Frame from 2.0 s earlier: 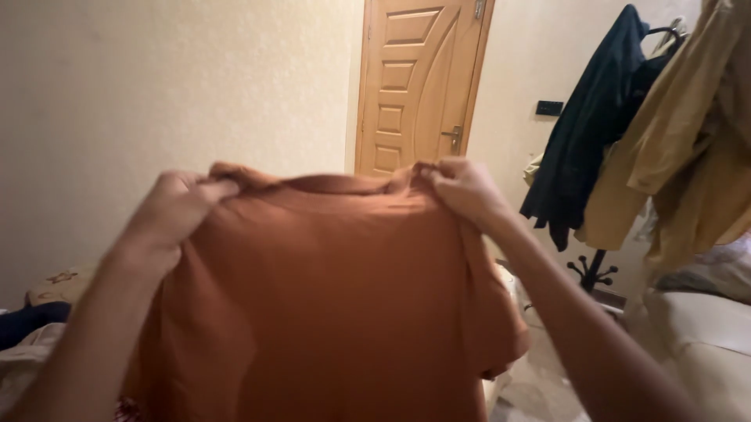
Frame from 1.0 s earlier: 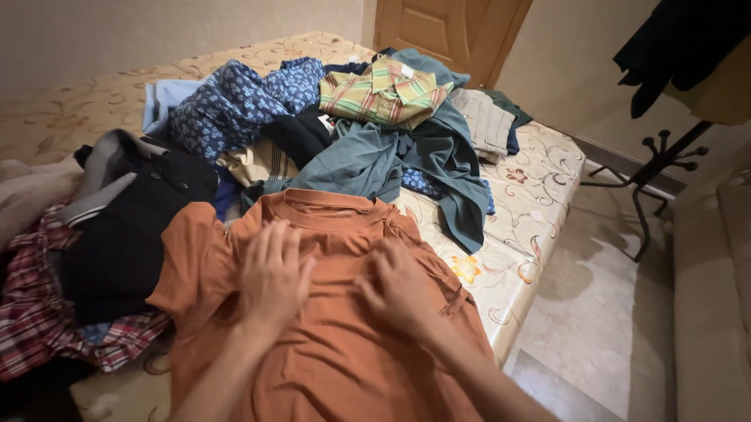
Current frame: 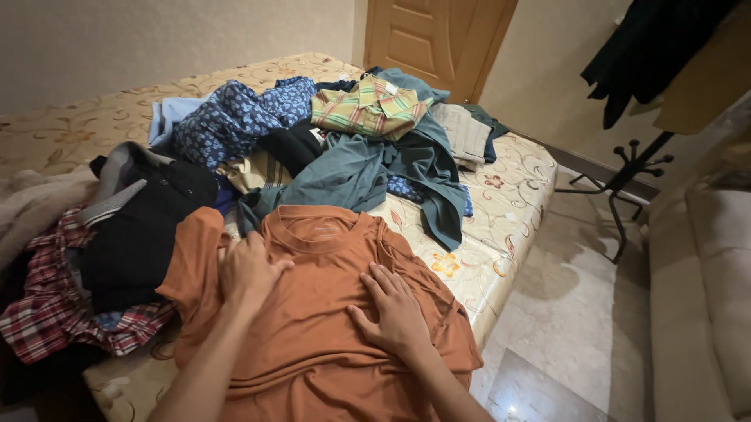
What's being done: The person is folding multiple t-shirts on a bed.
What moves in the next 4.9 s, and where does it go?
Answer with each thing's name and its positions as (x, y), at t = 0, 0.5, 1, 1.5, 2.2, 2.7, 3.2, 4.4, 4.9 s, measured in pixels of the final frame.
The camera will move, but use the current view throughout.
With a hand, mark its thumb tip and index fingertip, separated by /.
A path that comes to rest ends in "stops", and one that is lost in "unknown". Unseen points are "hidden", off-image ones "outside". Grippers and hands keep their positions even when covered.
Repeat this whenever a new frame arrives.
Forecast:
rust orange t-shirt: (323, 322) (317, 330) (330, 355) (323, 371) (308, 364) (314, 356) (318, 330) (321, 339) (327, 326)
left hand: (292, 266)/(253, 238) (275, 264)/(251, 241) (320, 312)/(322, 301) (264, 300)/(267, 268) (189, 276)/(200, 268) (195, 258)/(208, 261) (201, 261)/(208, 239) (155, 249)/(153, 273) (189, 223)/(164, 242)
right hand: (351, 309)/(366, 274) (347, 313)/(362, 280) (302, 282)/(306, 282) (298, 252)/(289, 253) (335, 298)/(345, 272) (415, 238)/(400, 237) (387, 214)/(409, 213) (466, 236)/(451, 248) (455, 206)/(467, 208)

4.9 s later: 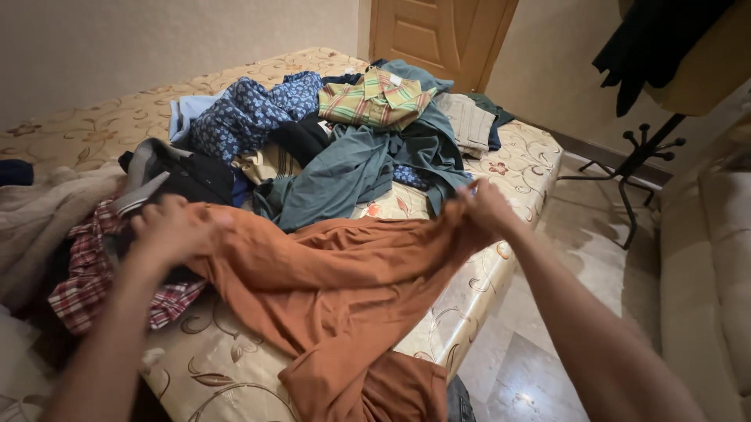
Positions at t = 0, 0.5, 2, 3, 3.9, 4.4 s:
rust orange t-shirt: (346, 299) (337, 296) (335, 292) (348, 291) (351, 278) (348, 276)
left hand: (220, 208)/(199, 227) (276, 293)/(248, 300) (169, 269)/(189, 257) (216, 260)/(201, 234) (263, 282)/(260, 287) (273, 283)/(267, 292)
right hand: (460, 187)/(472, 189) (391, 289)/(413, 305) (486, 235)/(473, 247) (468, 220)/(457, 220) (459, 251)/(460, 254) (469, 243)/(469, 250)

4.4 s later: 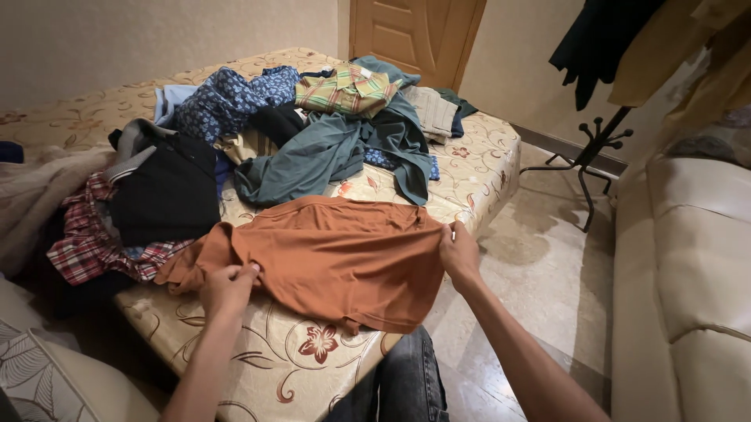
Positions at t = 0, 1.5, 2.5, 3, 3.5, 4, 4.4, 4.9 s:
rust orange t-shirt: (329, 258) (311, 282) (307, 285) (305, 286) (301, 288) (305, 284) stops
left hand: (254, 267)/(249, 276) (166, 358)/(169, 337) (214, 311)/(179, 320) (196, 352)/(164, 360) (179, 321)/(160, 331) (179, 335)/(173, 340) (172, 245)/(179, 240) (199, 213)/(201, 207)
right hand: (445, 224)/(446, 232) (466, 289)/(458, 277) (416, 288)/(441, 291) (412, 325)/(419, 331) (434, 295)/(434, 313) (436, 271)/(434, 282) (428, 222)/(423, 229) (399, 198)/(396, 202)

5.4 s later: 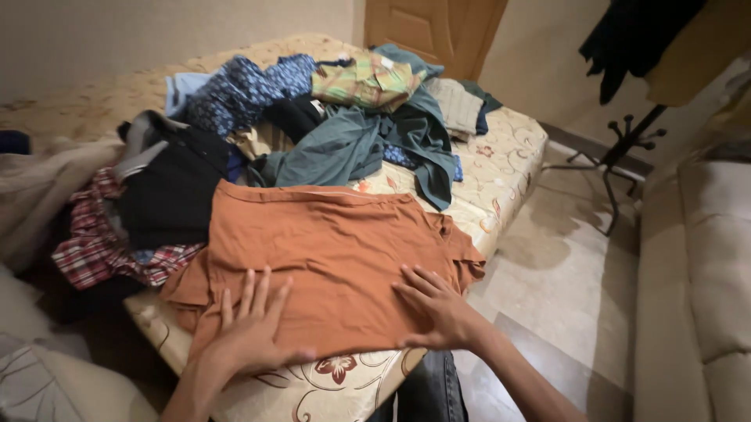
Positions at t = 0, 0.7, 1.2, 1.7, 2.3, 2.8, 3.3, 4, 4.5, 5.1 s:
rust orange t-shirt: (326, 270) (332, 281) (320, 323) (318, 320) (302, 320) (309, 321) (306, 318) (314, 315) (320, 315) (349, 305)
left hand: (311, 347)/(284, 277) (222, 374)/(233, 368) (246, 346)/(234, 337) (189, 339)/(158, 344) (118, 314)/(100, 321) (134, 352)/(103, 339) (72, 306)/(63, 327) (199, 290)/(202, 282) (199, 322)/(150, 326) (276, 280)/(268, 272)
right hand: (405, 349)/(395, 281) (449, 333)/(442, 321) (427, 341)/(428, 333) (315, 317)/(317, 271) (329, 303)/(339, 257) (195, 370)/(214, 299) (197, 369)/(216, 299) (281, 296)/(262, 292) (248, 326)/(262, 306) (253, 332)/(272, 330)

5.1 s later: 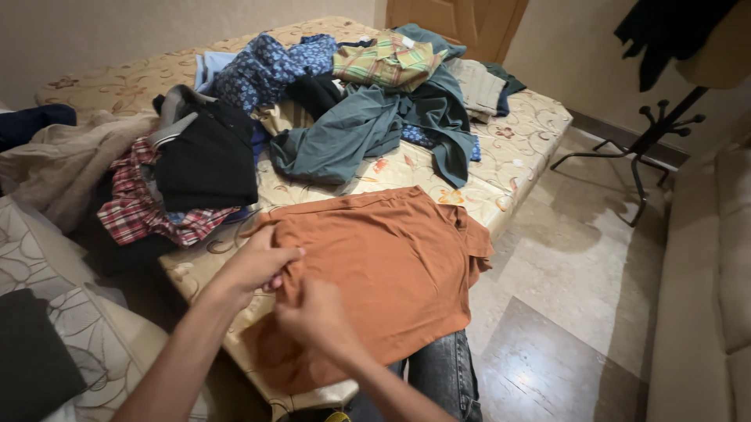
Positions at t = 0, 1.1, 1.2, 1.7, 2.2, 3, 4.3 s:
rust orange t-shirt: (370, 279) (380, 268) (381, 270) (389, 268) (388, 266) (365, 263) (382, 261)
left hand: (303, 250)/(295, 243) (354, 270)/(334, 286) (346, 258)/(337, 260) (338, 205)/(334, 202) (323, 215)/(297, 217) (319, 227)/(308, 208) (432, 204)/(425, 201)
right hand: (281, 297)/(297, 298) (397, 295)/(394, 292) (411, 283)/(422, 280) (357, 305)/(374, 276) (331, 336)/(355, 274) (330, 310)/(339, 255) (461, 237)/(465, 223)

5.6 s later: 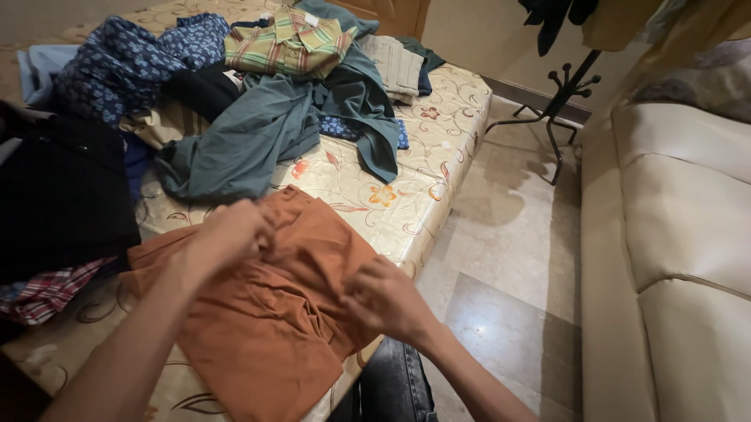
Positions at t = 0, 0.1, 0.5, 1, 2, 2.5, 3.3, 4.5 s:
rust orange t-shirt: (270, 299) (278, 301) (280, 297) (251, 314) (247, 323) (226, 308) (197, 349) (243, 305)
left hand: (266, 242)/(283, 241) (259, 249)/(271, 255) (322, 217)/(334, 212) (246, 232)/(257, 214) (274, 293)/(246, 253) (291, 391)/(297, 339) (195, 343)/(216, 341) (216, 259)/(216, 261)
right hand: (350, 297)/(351, 289) (352, 308)/(353, 303) (374, 279)/(392, 264) (346, 321)/(340, 304) (317, 411)/(311, 315) (347, 382)/(312, 351) (260, 406)/(234, 349) (288, 249)/(298, 236)

